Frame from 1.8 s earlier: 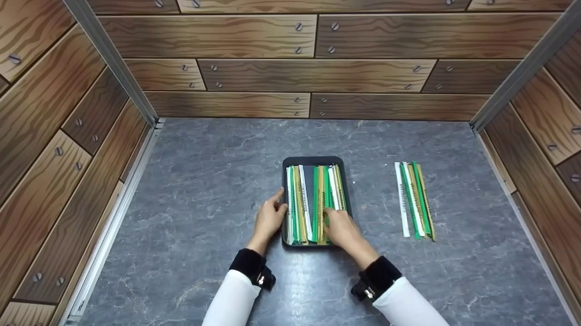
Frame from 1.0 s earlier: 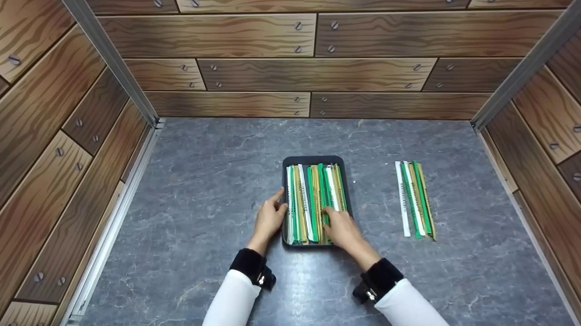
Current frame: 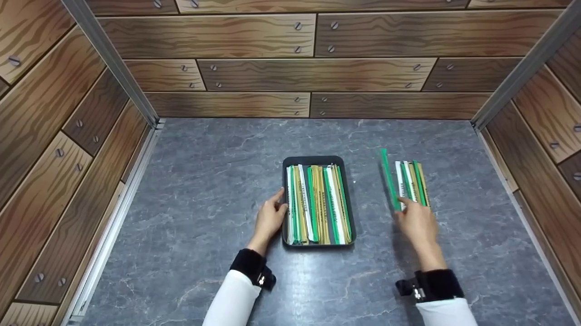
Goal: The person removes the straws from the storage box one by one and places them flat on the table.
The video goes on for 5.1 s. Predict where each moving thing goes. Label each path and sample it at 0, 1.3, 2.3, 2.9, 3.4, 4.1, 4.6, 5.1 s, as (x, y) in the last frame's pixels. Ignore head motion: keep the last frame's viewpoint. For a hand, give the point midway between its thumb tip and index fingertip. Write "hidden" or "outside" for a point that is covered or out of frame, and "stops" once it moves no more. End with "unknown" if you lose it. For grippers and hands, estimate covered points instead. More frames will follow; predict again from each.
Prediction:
green wrapped straw: (392, 187) (407, 199) stops
yellow wrapped straw: hidden hidden hidden (298, 201) (299, 202) (286, 193) (245, 199) (241, 200)
left hand: (293, 198) (293, 198) (294, 196) (310, 205) (313, 219) (296, 202) (256, 209) (251, 209)
right hand: (403, 206) (387, 208) (356, 196) stops

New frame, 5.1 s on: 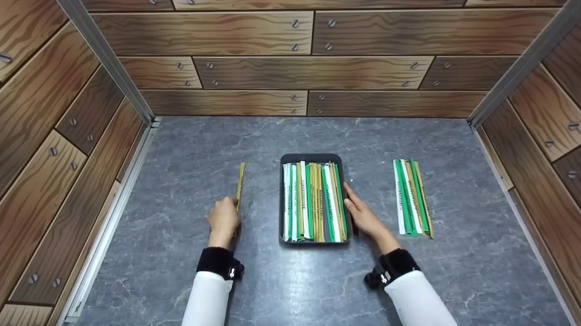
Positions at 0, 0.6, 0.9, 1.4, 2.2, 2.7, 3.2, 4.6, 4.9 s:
green wrapped straw: hidden hidden (294, 194) (294, 194) (296, 197) (297, 199) (272, 184) (234, 196) (235, 197)
left hand: (248, 208) (262, 200) (298, 203) (308, 213) (303, 214) (301, 215) (279, 202) (242, 209) (244, 211)

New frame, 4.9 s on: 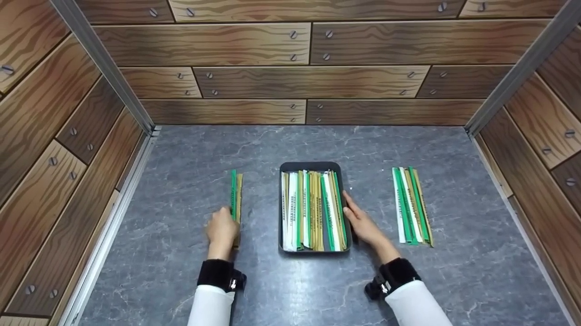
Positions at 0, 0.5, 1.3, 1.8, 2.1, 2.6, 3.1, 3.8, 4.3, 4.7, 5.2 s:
white wrapped straw: (305, 208) (305, 208) (305, 208) (305, 207) (305, 207) (303, 207) (298, 200) (231, 193) (227, 204) (232, 208) (232, 211)
left hand: (243, 220) (248, 214) (312, 220) (311, 228) (310, 228) (310, 228) (303, 224) (243, 213) (237, 220) (238, 224) (238, 231)

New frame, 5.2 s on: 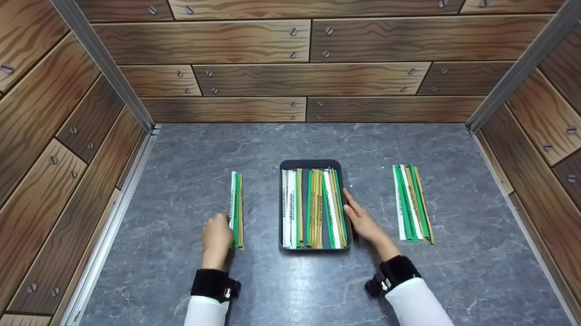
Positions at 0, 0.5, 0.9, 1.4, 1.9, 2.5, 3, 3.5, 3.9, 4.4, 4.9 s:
white wrapped straw: hidden hidden hidden hidden (290, 198) (294, 202) (294, 202) (288, 191) (257, 194) (225, 203) (221, 209)
left hand: (239, 229) (268, 216) (307, 222) (303, 221) (303, 222) (306, 223) (303, 220) (294, 208) (268, 208) (237, 215) (233, 221)

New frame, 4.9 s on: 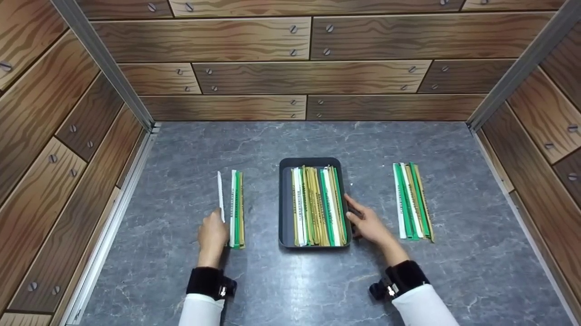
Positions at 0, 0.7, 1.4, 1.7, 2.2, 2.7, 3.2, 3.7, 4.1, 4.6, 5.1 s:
white wrapped straw: (299, 206) (299, 206) (299, 206) (299, 206) (293, 199) (291, 200) (297, 194) (277, 187) (239, 193) (216, 205) (223, 207)
left hand: (234, 220) (237, 219) (259, 209) (291, 211) (305, 219) (303, 217) (302, 210) (283, 205) (248, 208) (224, 217) (228, 220)

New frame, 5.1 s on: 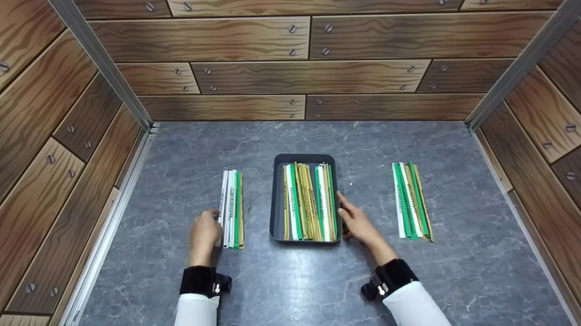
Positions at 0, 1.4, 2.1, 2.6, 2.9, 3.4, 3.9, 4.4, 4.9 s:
yellow wrapped straw: (286, 202) (286, 202) (286, 197) (283, 201) (289, 195) (274, 175) (239, 182) (221, 195) (216, 204)
left hand: (227, 220) (296, 208) (296, 215) (294, 215) (295, 207) (279, 195) (248, 202) (230, 212) (224, 221)

